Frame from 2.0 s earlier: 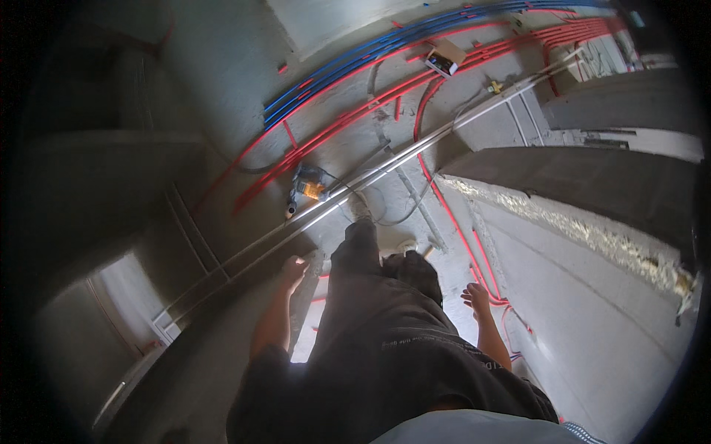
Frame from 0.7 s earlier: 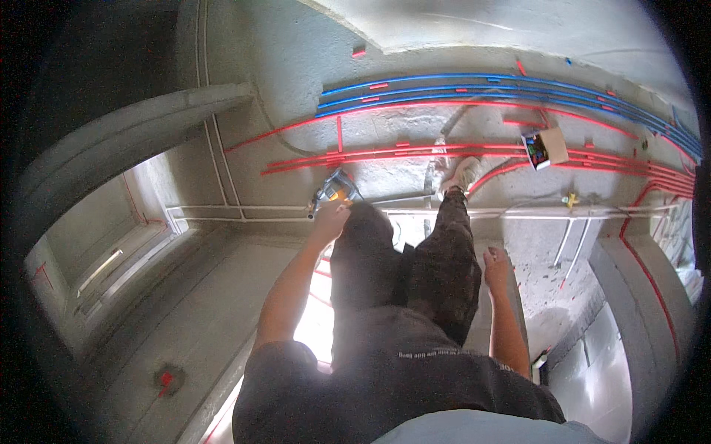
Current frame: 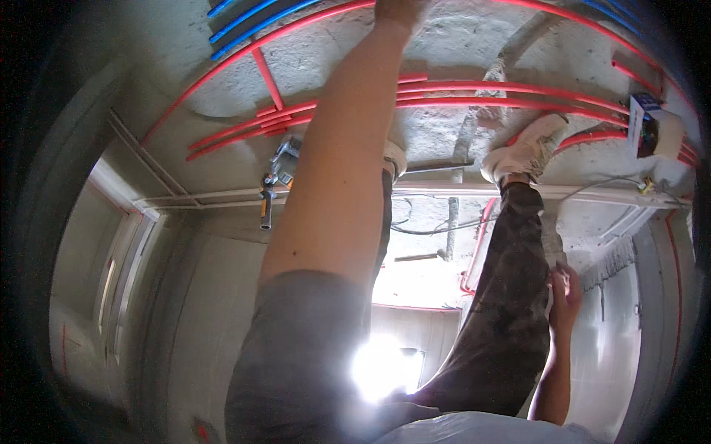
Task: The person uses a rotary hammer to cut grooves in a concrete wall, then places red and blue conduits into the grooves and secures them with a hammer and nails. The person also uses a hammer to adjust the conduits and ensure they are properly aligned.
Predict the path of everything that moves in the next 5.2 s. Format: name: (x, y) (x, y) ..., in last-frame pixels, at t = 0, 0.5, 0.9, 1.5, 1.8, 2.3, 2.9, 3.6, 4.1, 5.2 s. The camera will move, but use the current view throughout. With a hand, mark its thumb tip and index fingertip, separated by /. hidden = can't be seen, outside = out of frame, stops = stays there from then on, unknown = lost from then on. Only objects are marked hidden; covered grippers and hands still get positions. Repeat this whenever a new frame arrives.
long red conduit pipe: (378, 3) (368, 136) (348, 286) (254, 223) (203, 222) (161, 164) (181, 118) stops
left hand: outside (392, 122)/(392, 107) (303, 274)/(293, 266) (245, 224)/(245, 220) (246, 220)/(234, 215) (237, 144)/(229, 145) (277, 167)/(269, 155) (322, 347)/(324, 338) (277, 329)/(274, 297) (507, 373)/(505, 370)
right hand: (557, 277)/(558, 265) (640, 212)/(678, 190) unknown

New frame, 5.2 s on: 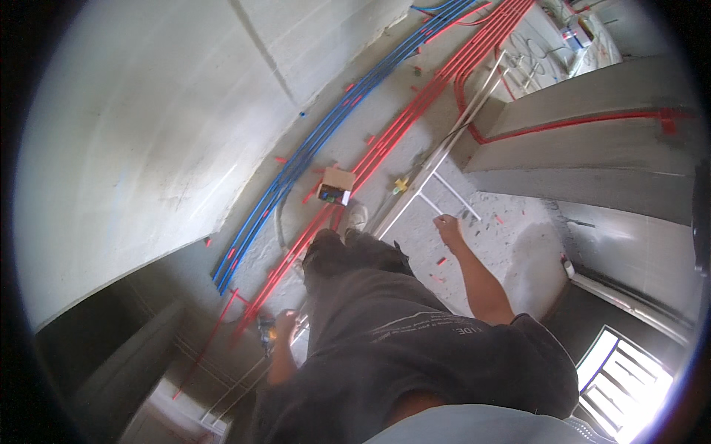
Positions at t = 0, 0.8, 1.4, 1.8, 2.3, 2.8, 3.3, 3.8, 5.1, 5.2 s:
long blue conduit pipe: (308, 140) (308, 140) (308, 140) (308, 140) (308, 140) (308, 140) (308, 140) (323, 123) stops
left hand: (296, 313)/(296, 313) (347, 161)/(344, 164) (367, 94)/(364, 100) (408, 169)/(406, 177) (428, 176)/(428, 183) (359, 186)/(361, 191) (330, 141)/(324, 139) (323, 133)/(319, 129) (320, 127)/(317, 128) (318, 130)/(316, 131)
right hand: (433, 222)/(434, 223) (476, 267)/(474, 272) (512, 142)/(512, 146) (492, 70)/(493, 73) (443, 43)/(449, 44) (425, 70)/(429, 70) (392, 93)/(392, 93) (369, 97)/(365, 94) (371, 77)/(372, 72) (370, 77)/(371, 73)

